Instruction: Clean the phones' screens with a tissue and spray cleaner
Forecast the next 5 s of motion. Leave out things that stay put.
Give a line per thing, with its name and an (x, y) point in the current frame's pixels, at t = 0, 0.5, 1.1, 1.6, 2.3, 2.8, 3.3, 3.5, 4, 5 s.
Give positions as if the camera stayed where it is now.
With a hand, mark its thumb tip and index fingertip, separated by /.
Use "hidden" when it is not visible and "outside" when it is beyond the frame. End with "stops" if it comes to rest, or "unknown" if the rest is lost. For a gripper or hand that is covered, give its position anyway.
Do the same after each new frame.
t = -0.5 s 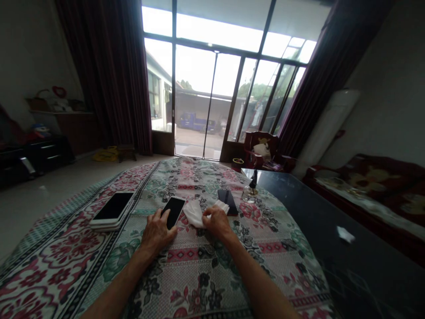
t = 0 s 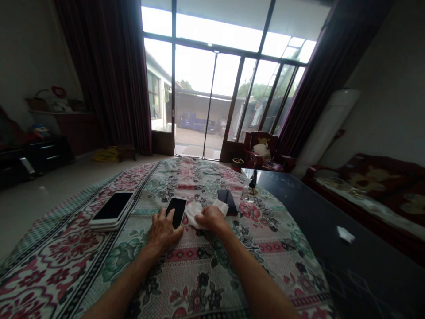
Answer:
white tissue: (201, 212) (205, 213) (217, 214) (214, 213) (193, 203) (192, 202) (189, 205) (185, 204) (184, 201) (187, 198)
white smartphone: (175, 214) (181, 212) (182, 212) (189, 212) stops
left hand: (180, 224)/(174, 210) (190, 222)/(180, 207) (190, 222)/(181, 207) (192, 223)/(185, 204) (193, 227)/(180, 211) (194, 226)/(182, 209) (191, 225)/(183, 210) stops
right hand: (199, 217)/(202, 220) (205, 214)/(204, 216) (222, 212)/(226, 214) (221, 214)/(221, 209) (195, 209)/(193, 200) (194, 212)/(190, 205) (192, 216)/(186, 211) (192, 212)/(184, 209) (192, 206)/(183, 204) (194, 202)/(186, 200)

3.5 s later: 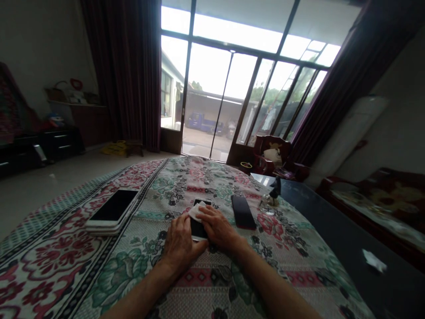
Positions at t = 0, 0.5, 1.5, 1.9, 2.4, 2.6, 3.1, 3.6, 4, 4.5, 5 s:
white tissue: (197, 211) (195, 206) (198, 203) (194, 217) (200, 201) (199, 200) (196, 225) (193, 201) (193, 214) (194, 224) (196, 203)
left hand: (204, 237)/(193, 219) (205, 238)/(195, 219) (204, 238)/(195, 221) (188, 234)/(195, 224) (187, 235)/(192, 224) stops
right hand: (204, 221)/(194, 216) (204, 214)/(194, 210) (206, 209)/(196, 205) (202, 223)/(193, 223) (205, 209)/(197, 203) (205, 209)/(198, 204) (203, 236)/(196, 234) (199, 205)/(193, 204) (201, 223)/(191, 218) (205, 233)/(192, 228) (202, 207)/(192, 205)

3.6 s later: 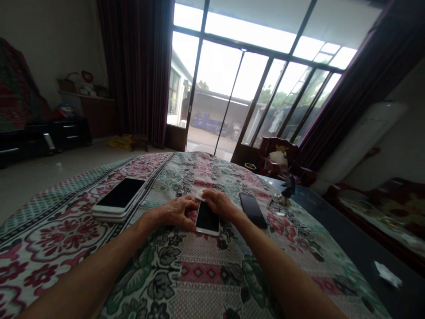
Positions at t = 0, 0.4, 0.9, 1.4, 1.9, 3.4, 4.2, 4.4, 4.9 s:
white tissue: (201, 195) (202, 208) (203, 218) (204, 197) (202, 220) (204, 220) (216, 221) (215, 219) (212, 207)
left hand: (196, 232)/(201, 215) (195, 231)/(198, 214) (195, 233)/(203, 208) (195, 232)/(202, 211) (194, 232)/(202, 209) (180, 219)/(201, 210) (183, 218)/(201, 213) (194, 214)/(200, 215) (199, 216)/(201, 215)
right hand: (207, 200)/(201, 198) (209, 218)/(199, 212) (214, 228)/(201, 222) (210, 202)/(200, 199) (215, 229)/(200, 224) (220, 229)/(206, 231) (226, 227)/(217, 229) (224, 228)/(218, 230) (216, 213)/(211, 215)

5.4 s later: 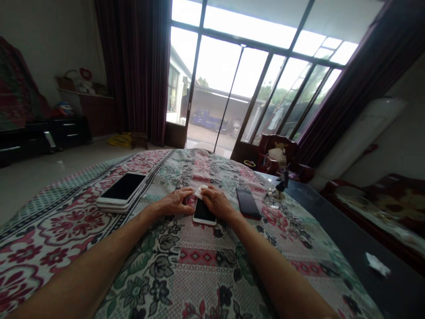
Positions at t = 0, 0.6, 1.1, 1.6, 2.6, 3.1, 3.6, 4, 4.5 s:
white tissue: (200, 192) (200, 210) (202, 208) (202, 206) (205, 208) (201, 210) (199, 213) (200, 195) (201, 194)
left hand: (193, 210)/(196, 200) (192, 208)/(197, 200) (192, 204)/(196, 204) (190, 205)/(195, 203) stops
right hand: (203, 196)/(199, 199) (207, 214)/(200, 215) (207, 213)/(201, 215) (206, 213)/(201, 214) (207, 217)/(202, 217) (206, 222)/(198, 210) (205, 223)/(195, 215) (205, 199)/(198, 197) (206, 200)/(198, 197)

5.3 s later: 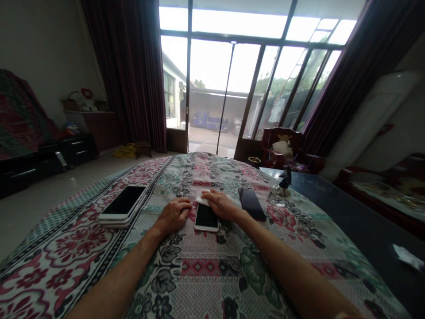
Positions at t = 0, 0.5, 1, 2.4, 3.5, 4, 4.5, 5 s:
left hand: (187, 209)/(194, 210) (198, 221)/(197, 210) (200, 230)/(197, 204) (195, 231)/(196, 203) (196, 230)/(197, 204) (197, 225)/(199, 206) stops

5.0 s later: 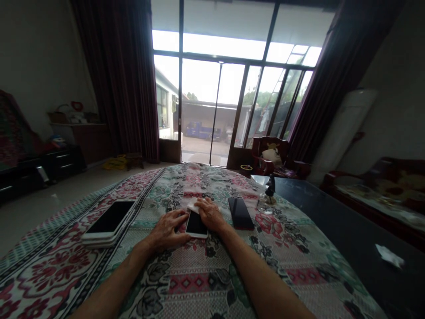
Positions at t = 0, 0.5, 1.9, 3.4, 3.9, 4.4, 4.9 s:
white tissue: (194, 206) (194, 206) (197, 204) (189, 223) (200, 221) (188, 230) (197, 223)
left hand: (188, 235)/(190, 217) (189, 237)/(190, 213) (190, 236)/(190, 212) (182, 228)/(190, 214) (182, 229)/(190, 212) (182, 229)/(190, 213) (186, 232)/(192, 212)
right hand: (200, 208)/(193, 205) (200, 207)/(194, 205) (202, 207)/(195, 206) (195, 226)/(185, 230) (208, 225)/(200, 227) (196, 233)/(186, 234) (205, 227)/(195, 227)

